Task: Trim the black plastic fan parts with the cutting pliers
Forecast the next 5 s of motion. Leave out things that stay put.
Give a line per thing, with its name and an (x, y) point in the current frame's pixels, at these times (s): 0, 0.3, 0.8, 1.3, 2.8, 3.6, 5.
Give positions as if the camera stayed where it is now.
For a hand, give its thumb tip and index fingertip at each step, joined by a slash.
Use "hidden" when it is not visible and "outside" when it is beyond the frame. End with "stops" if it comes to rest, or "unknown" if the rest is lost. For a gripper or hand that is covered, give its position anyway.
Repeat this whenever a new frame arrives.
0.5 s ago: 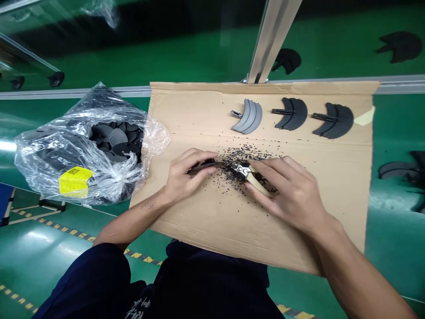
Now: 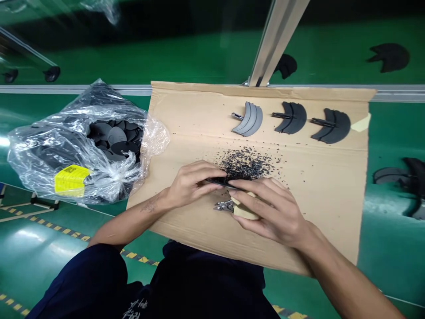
cutting pliers with cream handles: (238, 208) (255, 186) (248, 189) (247, 194) (290, 169) (298, 164) (298, 170)
black plastic fan part: (220, 182) (222, 180) (222, 189) (223, 196) (174, 62) (134, 64) (134, 64)
black plastic fan part: (287, 66) (287, 66) (287, 66) (287, 66) (287, 66) (210, 43) (265, 189)
left hand: (223, 186)/(228, 173) (217, 180)/(227, 170) (219, 186)/(230, 178) (217, 192)/(231, 184) (180, 72)/(178, 62) (208, 62)/(209, 62) (234, 171)/(235, 166)
right hand: (234, 208)/(229, 192) (246, 191)/(244, 170) (243, 191)/(237, 172) (245, 193)/(236, 178) (304, 178)/(309, 162) (324, 181)/(321, 159) (260, 190)/(249, 175)

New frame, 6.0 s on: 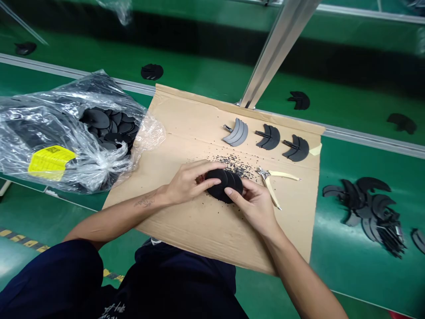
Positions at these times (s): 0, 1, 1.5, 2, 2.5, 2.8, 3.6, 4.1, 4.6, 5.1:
black plastic fan part: (224, 185) (225, 186) (220, 193) (219, 197) (215, 200) (215, 199) (218, 193) (215, 196) (216, 198) (216, 200)
left hand: (219, 180)/(227, 165) (222, 184)/(227, 171) (224, 198)/(228, 186) (224, 202)/(229, 190) (226, 206)/(226, 195) (226, 207)/(227, 194) (223, 198)/(229, 188) (225, 203)/(225, 192) (219, 194)/(229, 195) (220, 197)/(226, 199)
right hand: (223, 187)/(225, 189) (224, 186)/(228, 188) (222, 194)/(225, 196) (219, 199)/(225, 203) (219, 203)/(224, 207) (217, 205)/(224, 209) (218, 196)/(222, 202) (217, 197)/(219, 203) (216, 198)/(216, 194) (222, 202)/(221, 200)

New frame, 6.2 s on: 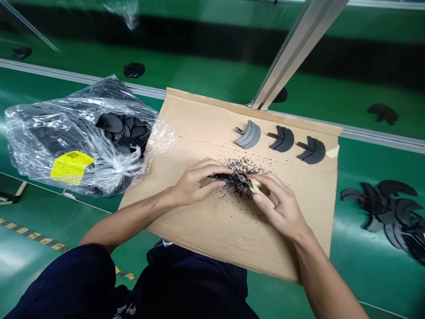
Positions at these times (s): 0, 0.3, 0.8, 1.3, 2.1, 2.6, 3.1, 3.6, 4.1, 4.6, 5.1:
cutting pliers with cream handles: (258, 189) (257, 191) (254, 195) (260, 187) (257, 192) (254, 197) (252, 201) (291, 192) (291, 198) (298, 196) (295, 194)
black plastic fan part: (227, 178) (227, 183) (225, 190) (223, 179) (231, 191) (232, 196) (231, 199) (206, 87) (184, 77) stops
black plastic fan part: (281, 95) (281, 95) (281, 95) (281, 95) (281, 95) (281, 95) (281, 95) (281, 95) (250, 81) (233, 78) (240, 190)
left hand: (227, 184)/(235, 173) (229, 189)/(237, 179) (230, 194)/(237, 185) (229, 184)/(238, 173) (228, 187)/(239, 182) (230, 193)/(240, 187) (231, 199)/(239, 193) (210, 91)/(212, 86) (240, 84)/(238, 83) (220, 80)/(221, 84) (197, 167)/(200, 170)
right hand: (250, 191)/(246, 177) (249, 196)/(249, 177) (249, 199)/(247, 184) (252, 190)/(257, 174) (259, 189)/(253, 175) (255, 191)/(249, 181) (253, 192)/(248, 188) (293, 196)/(295, 182) (298, 204)/(302, 186) (316, 203)/(309, 190) (235, 190)/(227, 176)

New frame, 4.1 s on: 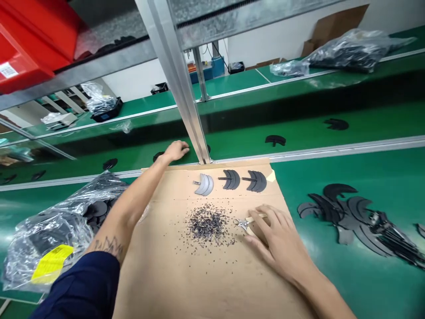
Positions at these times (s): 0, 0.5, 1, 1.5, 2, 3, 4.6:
black plastic fan part: (188, 149) (168, 155) (188, 234) (203, 224) (200, 231) (200, 232) (195, 233)
left hand: (186, 150)/(187, 149) (166, 155)/(169, 156) (150, 225)/(157, 226) (113, 212)/(117, 206) (184, 227)/(185, 223) (181, 238)/(193, 237) (197, 238)/(201, 225)
right hand: (245, 231)/(247, 212) (248, 225)/(244, 214) (182, 236)/(178, 225) (192, 227)/(194, 214) (192, 232)/(194, 220) (189, 231)/(194, 227) (194, 237)/(189, 232)

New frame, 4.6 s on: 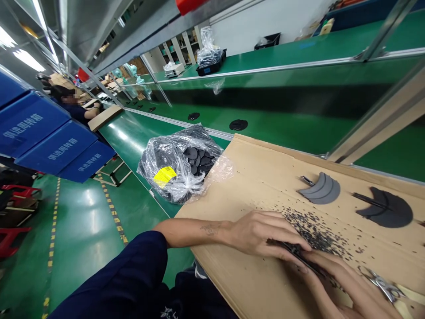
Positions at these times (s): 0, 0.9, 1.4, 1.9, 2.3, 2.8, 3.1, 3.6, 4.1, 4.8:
cutting pliers with cream handles: (397, 297) (397, 297) (397, 297) (397, 297) (398, 315) (344, 270) (320, 266) (319, 271) (316, 271) (313, 288)
black plastic fan part: (292, 252) (294, 262) (285, 248) (294, 249) (280, 235) (286, 241) (277, 238) (275, 245) (279, 250) (269, 270)
left hand: (302, 265)/(304, 249) (300, 270)/(313, 260) (294, 260)/(297, 250) (298, 258)/(306, 247) (292, 247)/(301, 237) (288, 251)/(298, 239) (284, 251)/(293, 239) (284, 259)/(293, 248) (293, 260)/(291, 250) (289, 274)/(284, 269)
right hand: (305, 265)/(302, 255) (304, 270)/(290, 259) unknown

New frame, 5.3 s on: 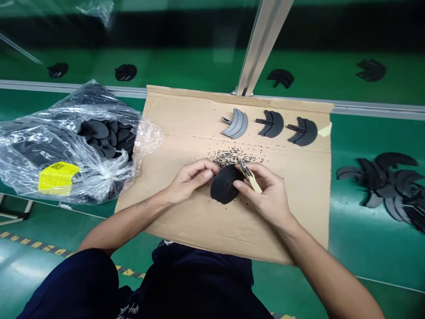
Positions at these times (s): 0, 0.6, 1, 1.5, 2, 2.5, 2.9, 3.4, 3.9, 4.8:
cutting pliers with cream handles: (250, 176) (250, 189) (244, 188) (250, 182) (244, 188) (241, 189) (255, 176) (281, 183) (288, 185) (286, 186)
black plastic fan part: (226, 184) (214, 183) (214, 185) (219, 189) (220, 193) (220, 193) (209, 179) (185, 74) (171, 73) (171, 73)
black plastic fan part: (281, 78) (281, 78) (281, 78) (281, 78) (281, 78) (281, 78) (281, 78) (281, 78) (347, 46) (185, 231)
left hand: (211, 173)/(219, 174) (220, 184)/(224, 175) (218, 182)/(223, 175) (216, 183)/(223, 177) (219, 189)/(226, 181) (218, 192)/(224, 183) (217, 183)/(219, 171) (189, 75)/(182, 69) (264, 77)/(250, 78) (184, 161)/(182, 167)
right hand: (233, 179)/(236, 168) (237, 187)/(233, 176) (239, 186)/(231, 178) (245, 179)/(241, 170) (239, 182)/(237, 174) (240, 184)/(235, 177) (249, 178)/(248, 169) (275, 183)/(271, 173) (279, 185)/(273, 178) (222, 184)/(210, 174)

